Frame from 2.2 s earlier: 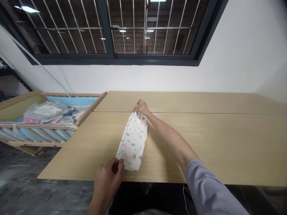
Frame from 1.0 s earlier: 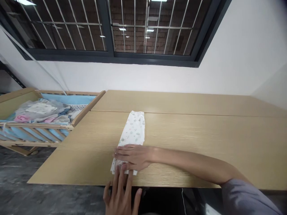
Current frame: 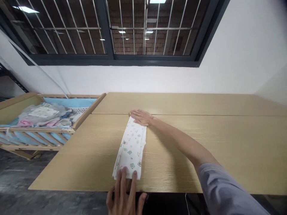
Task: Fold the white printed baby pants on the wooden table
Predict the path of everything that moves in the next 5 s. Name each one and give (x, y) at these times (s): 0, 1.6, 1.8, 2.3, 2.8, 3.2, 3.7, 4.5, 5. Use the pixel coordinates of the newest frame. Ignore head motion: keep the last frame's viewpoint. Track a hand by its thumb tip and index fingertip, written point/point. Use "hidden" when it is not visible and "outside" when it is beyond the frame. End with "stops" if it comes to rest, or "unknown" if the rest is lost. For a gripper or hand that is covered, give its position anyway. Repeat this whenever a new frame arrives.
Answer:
white printed baby pants: (132, 145) (136, 127) (136, 128) (137, 126) (136, 128) (136, 130) (136, 128) (139, 127) (140, 127)
left hand: (136, 190)/(136, 172) (130, 113)/(131, 115) (132, 115)/(132, 116) (144, 151)/(136, 146) (142, 149)/(136, 141) (141, 150)/(136, 141) (128, 142)/(129, 141) (130, 120)/(131, 122) (131, 120)/(130, 117)
right hand: (134, 121)/(130, 114) (142, 113)/(139, 114) (142, 117)/(139, 117) (125, 144)/(117, 136) (129, 133)/(124, 126) (132, 120)/(130, 114) (143, 141)/(141, 136) (147, 120)/(146, 118) (147, 118)/(146, 115)

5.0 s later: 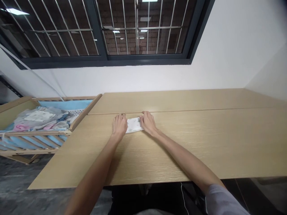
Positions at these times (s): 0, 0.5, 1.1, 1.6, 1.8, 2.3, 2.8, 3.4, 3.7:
white printed baby pants: (134, 125) (134, 124) (135, 125) (135, 122) (135, 122) (138, 129) (137, 125) (137, 130) (138, 129)
left hand: (126, 118)/(125, 116) (137, 126)/(133, 118) (135, 130)/(132, 120) (130, 124)/(130, 123) (135, 124)/(132, 121) (135, 130)/(129, 128) (147, 146)/(139, 142) (143, 145)/(138, 137) (133, 134)/(132, 135)
right hand: (141, 116)/(140, 113) (136, 129)/(134, 119) (139, 130)/(138, 118) (141, 121)/(141, 117) (139, 113)/(141, 107) (136, 121)/(137, 116) (132, 139)/(124, 133) (136, 125)/(131, 120) (140, 116)/(138, 111)

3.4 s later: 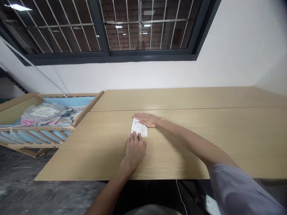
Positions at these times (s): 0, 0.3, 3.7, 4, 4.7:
white printed baby pants: (139, 128) (140, 127) hidden (148, 182) (161, 195)
left hand: (145, 143)/(140, 134) (135, 131)/(134, 132) unknown
right hand: (138, 123)/(133, 118) (143, 114)/(140, 109) unknown

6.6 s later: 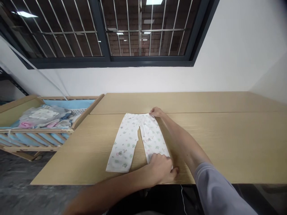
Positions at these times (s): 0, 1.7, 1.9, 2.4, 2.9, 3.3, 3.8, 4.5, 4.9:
white printed baby pants: (139, 137) (124, 145) (125, 145) (125, 140) (125, 143) (125, 143) (125, 144) (126, 141) (129, 149)
left hand: (178, 170)/(168, 169) (109, 169)/(109, 178) (108, 170)/(107, 179) (127, 186)/(123, 170) (126, 188)/(127, 169) (127, 189)/(128, 170) (126, 187)/(128, 169) (114, 176)/(118, 167) (114, 191)/(124, 184)

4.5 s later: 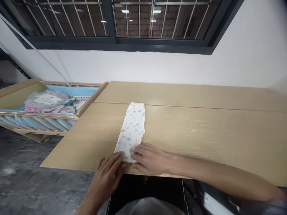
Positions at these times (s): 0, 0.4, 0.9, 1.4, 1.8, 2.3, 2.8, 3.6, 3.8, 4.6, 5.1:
white printed baby pants: (132, 131) (135, 140) (137, 126) (136, 120) (137, 121) (135, 118) (136, 122) (138, 121) (140, 123) (142, 120) (143, 119)
left hand: (121, 165)/(125, 157) (121, 179)/(131, 174) (129, 124)/(129, 121) (131, 106)/(131, 107) (142, 131)/(134, 125) (142, 142)/(136, 133) (141, 142)/(136, 133) (127, 136)/(133, 137) (128, 141)/(134, 142) (134, 111)/(135, 113) (136, 111)/(135, 109)
right hand: (134, 166)/(134, 159) (147, 179)/(140, 172) (145, 122)/(142, 120) (141, 107)/(141, 108) (132, 114)/(129, 106) (129, 129)/(123, 123) (132, 114)/(128, 108) (146, 135)/(144, 133) (150, 137)/(148, 138) (151, 112)/(150, 110) (151, 111)/(151, 106)

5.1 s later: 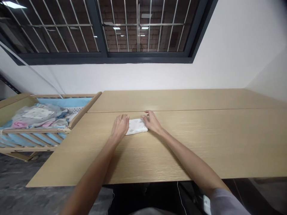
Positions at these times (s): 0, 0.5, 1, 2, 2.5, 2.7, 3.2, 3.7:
white printed baby pants: (136, 126) (136, 127) (138, 126) (134, 127) (134, 134) stops
left hand: (128, 118)/(128, 117) (140, 128)/(135, 119) (137, 130)/(131, 118) (131, 129)/(127, 127) (129, 137)/(123, 137) (139, 146)/(130, 137) (143, 154)/(135, 143) (142, 154)/(135, 142)
right hand: (143, 117)/(143, 113) (138, 132)/(135, 121) (140, 131)/(142, 118) (137, 118)/(137, 109) (132, 127)/(131, 120) (129, 130)/(124, 122) (132, 142)/(123, 137) (133, 131)/(127, 124)

